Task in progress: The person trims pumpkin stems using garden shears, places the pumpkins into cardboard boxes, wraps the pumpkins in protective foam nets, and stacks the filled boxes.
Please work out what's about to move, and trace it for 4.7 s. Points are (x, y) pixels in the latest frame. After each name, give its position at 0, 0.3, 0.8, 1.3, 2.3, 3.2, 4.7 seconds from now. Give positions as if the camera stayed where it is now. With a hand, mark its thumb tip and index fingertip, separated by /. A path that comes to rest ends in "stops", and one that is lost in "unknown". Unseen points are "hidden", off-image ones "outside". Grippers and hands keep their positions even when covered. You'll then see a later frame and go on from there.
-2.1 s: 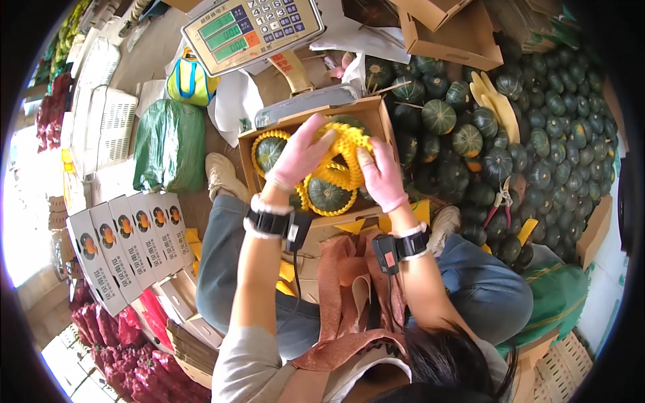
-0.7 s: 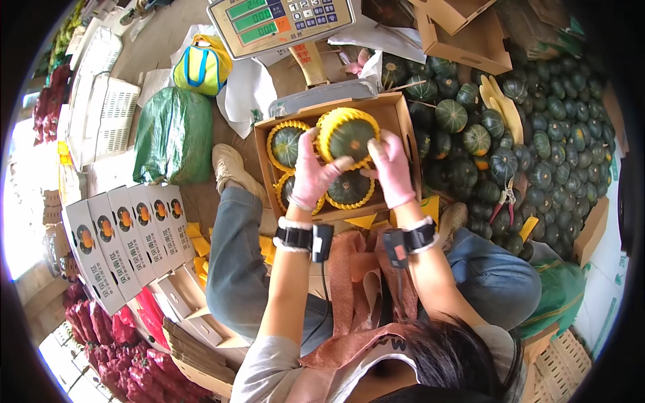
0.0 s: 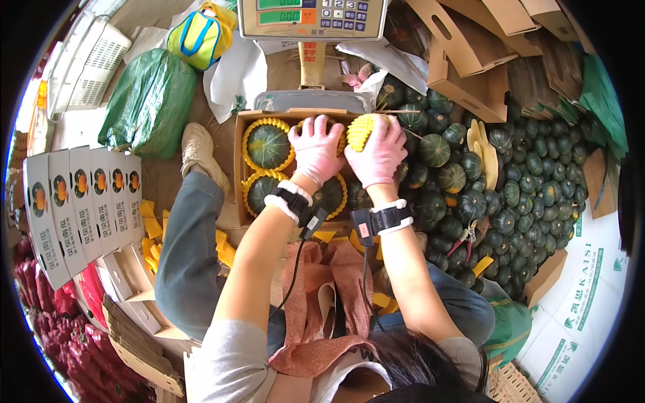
green pumpkin: hidden hidden (366, 195) (373, 191) (302, 204) (302, 204) (317, 213)
yellow foam net: hidden hidden hidden hidden (362, 276) (339, 331) (316, 206)
left hand: (344, 152)/(340, 127) (340, 152)/(338, 126) (342, 174)/(343, 132) (378, 211)/(378, 172) (342, 268)/(328, 254) (317, 332)/(329, 325) (297, 202)/(293, 200)
right hand: (354, 145)/(376, 118) (353, 147)/(361, 118) (370, 164)/(388, 132) (423, 228)/(435, 224) (363, 277)/(374, 271) (350, 329)/(346, 325) (333, 187)/(340, 181)

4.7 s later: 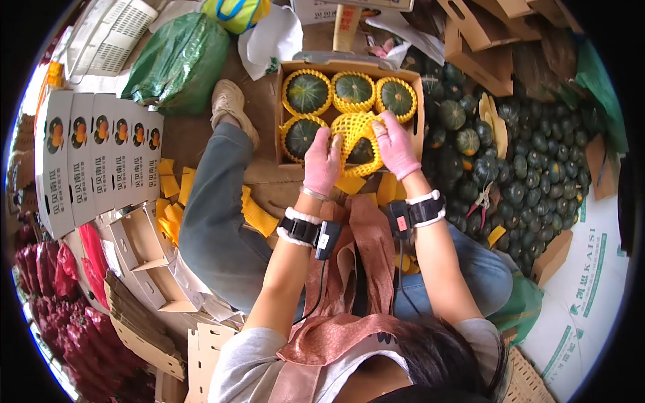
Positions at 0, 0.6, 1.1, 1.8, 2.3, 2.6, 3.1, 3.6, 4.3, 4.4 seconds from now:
cardboard box: (350, 119) (350, 119) (350, 119) (350, 119) (350, 119) (350, 119) (353, 118) (281, 141) (17, 196) (33, 183)
green pumpkin: (396, 98) (396, 98) (396, 98) (396, 98) (396, 98) (396, 98) (397, 99) (400, 82) hidden hidden
yellow foam net: (396, 100) (396, 100) (396, 100) (396, 100) (396, 100) (396, 100) (396, 102) (396, 84) hidden hidden
green pumpkin: (358, 147) (365, 142) (366, 139) (400, 134) (399, 134) (396, 139) (398, 147) (404, 203) hidden hidden
yellow foam net: (357, 141) (364, 141) (365, 140) (394, 133) (395, 132) (392, 139) (397, 149) (399, 197) hidden (22, 143)
pumpkin in yellow net: (306, 94) (306, 94) (306, 94) (306, 94) (306, 94) (306, 94) (306, 97) (200, 113) (20, 222) (33, 211)
pumpkin in yellow net: (353, 91) (353, 91) (353, 91) (353, 91) (353, 91) (353, 91) (354, 94) (304, 75) hidden (23, 181)
pumpkin in yellow net: (303, 138) (303, 138) (303, 138) (303, 138) (303, 138) (303, 138) (306, 146) (221, 226) (34, 230) (43, 219)
pumpkin in yellow net: hidden hidden hidden (353, 134) (355, 134) (351, 136) (353, 141) (318, 188) hidden (23, 197)
left hand: (339, 137)/(334, 136) (342, 115)/(340, 116) (339, 132)/(349, 121) (380, 153)/(377, 118) (368, 158)/(370, 125) (372, 161)/(373, 128) (298, 149)/(284, 128) (207, 293)/(162, 222) (22, 235)/(24, 211) (33, 190)/(32, 193)
right hand: (374, 122)/(378, 119) (385, 116)/(389, 120) (385, 152)/(389, 131) (390, 152)/(402, 114) (384, 144)/(399, 118) (385, 147)/(390, 121) (406, 165)/(398, 158) (429, 195)/(412, 173) unknown

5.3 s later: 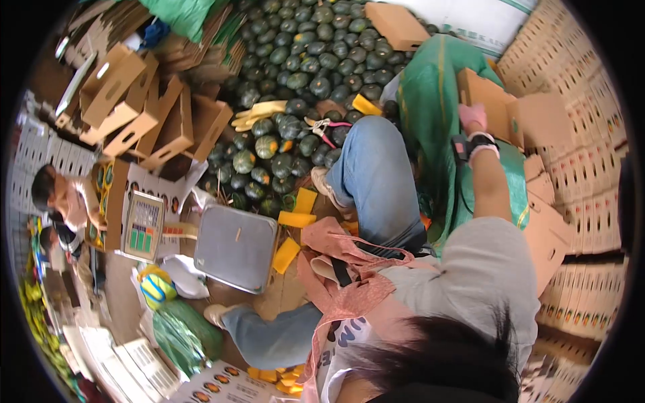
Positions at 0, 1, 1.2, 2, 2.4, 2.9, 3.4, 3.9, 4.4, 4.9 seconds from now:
cardboard box: (492, 109) (312, 85) (253, 154) (232, 240) stops
red-handled garden shears: (319, 127) (319, 127) (319, 127) (320, 128) (322, 128) (283, 95) (306, 101) (296, 144) (298, 148) (305, 115)
striped green pumpkin: (290, 126) (290, 126) (290, 126) (290, 126) (288, 122) (233, 175) (220, 228) (220, 221) stops
green pumpkin: hidden hidden hidden hidden hidden hidden hidden (294, 169) (233, 225) (244, 211)
left hand: (152, 352)/(144, 351) (253, 155)/(279, 89) (282, 207)/(282, 199) (290, 141)/(276, 132) (297, 119)/(283, 118) (205, 190)/(223, 176) (221, 234)/(220, 239) (276, 159)/(289, 154) (229, 220)/(224, 225) (243, 206)/(232, 206)
right hand: (462, 107)/(473, 106) (392, 79)/(393, 65) (341, 85)/(325, 70) (328, 143)/(335, 121) (326, 139)/(334, 122) (288, 108)/(288, 100) (309, 114)/(307, 100) (304, 146)/(291, 138) (309, 146)/(300, 137) (306, 133)/(306, 130)

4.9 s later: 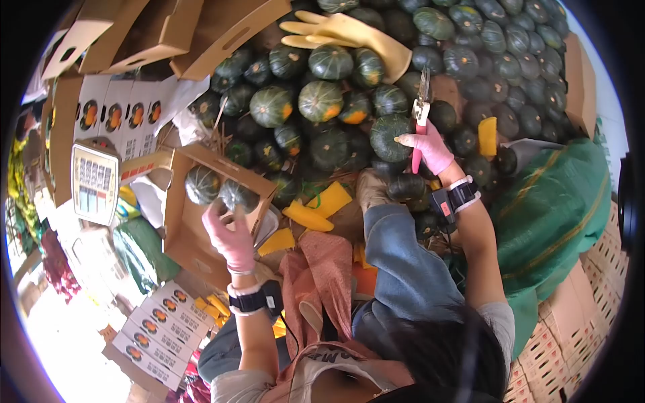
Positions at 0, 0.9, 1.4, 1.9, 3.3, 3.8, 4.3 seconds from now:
red-handled garden shears: (421, 109) (491, 58) (405, 41) (484, 71) (441, 109) (485, 170) hidden
green pumpkin: (391, 137) (331, 147) (344, 135) stops
green pumpkin: (461, 61) (461, 61) (456, 69) (450, 77) (210, 221) stops
left hand: (239, 206)/(221, 198) (324, 158)/(318, 152) (359, 218)/(346, 224) (319, 275)/(314, 275) (301, 280)/(299, 272) (304, 289)/(299, 285) (298, 281)/(292, 278)
right hand: (400, 138)/(401, 123) (474, 72)/(482, 66) (426, 64)/(430, 43) (461, 79)/(459, 73) (420, 131)/(428, 123) (459, 186)/(464, 166) (421, 312)/(419, 300)

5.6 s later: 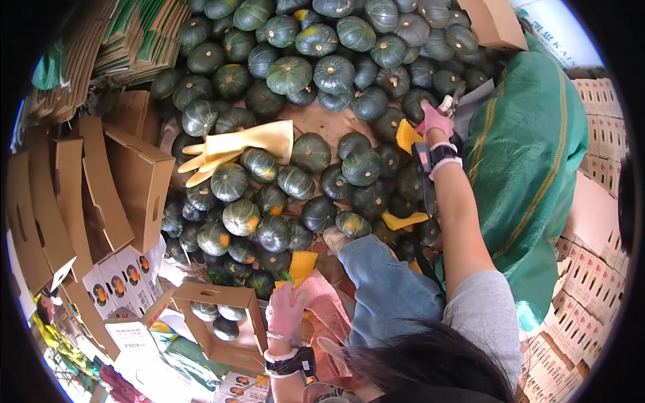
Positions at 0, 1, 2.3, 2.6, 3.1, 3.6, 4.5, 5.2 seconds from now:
red-handled garden shears: (447, 104) (427, 65) (395, 98) (419, 117) (315, 218) (334, 226) (343, 189) (169, 132)
dark green pumpkin: (418, 105) hidden (401, 119) (388, 148) (280, 235) (281, 272) (238, 334) (235, 326)
left hand: (304, 293)/(291, 283) (322, 280)/(312, 266) (322, 299)/(308, 285) (293, 291)/(299, 255) (244, 246)/(265, 216) (253, 300)/(266, 238) (239, 329)/(222, 330) (244, 327)/(225, 328)
right hand: (424, 103)/(444, 122) (416, 85)/(413, 79) (386, 125)/(397, 117) (400, 152)/(403, 135) (342, 231)/(327, 195) (359, 235)/(338, 208) (365, 195)/(364, 181) (190, 123)/(181, 113)

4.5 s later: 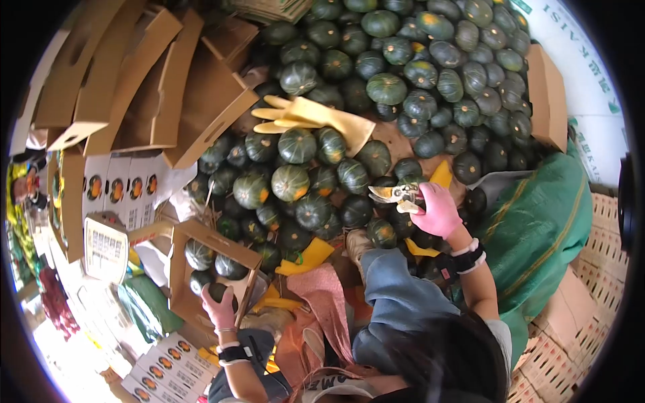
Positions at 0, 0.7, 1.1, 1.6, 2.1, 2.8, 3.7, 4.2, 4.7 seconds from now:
red-handled garden shears: (401, 195) (273, 72) (271, 78) (360, 95) (397, 69) (475, 76) (381, 195) (345, 212) (369, 190)
dark green pumpkin: hidden hidden hidden hidden hidden (455, 86) (337, 224) (201, 314) (179, 309)
left hand: (229, 290)/(208, 284) (236, 290)/(215, 282) (237, 283)/(213, 275) (242, 285)/(222, 275) (241, 289)/(223, 277) (247, 282)/(225, 271) (315, 244)/(337, 234) (194, 321)/(200, 303) (213, 300)/(202, 301)
right hand: (416, 207)/(421, 195) (297, 76)/(294, 64) (291, 90)/(291, 74) (374, 106)/(382, 85) (400, 87)/(409, 80) (453, 85)/(473, 87) (365, 229)/(352, 196) (349, 252)/(323, 216) (370, 228)/(355, 191)

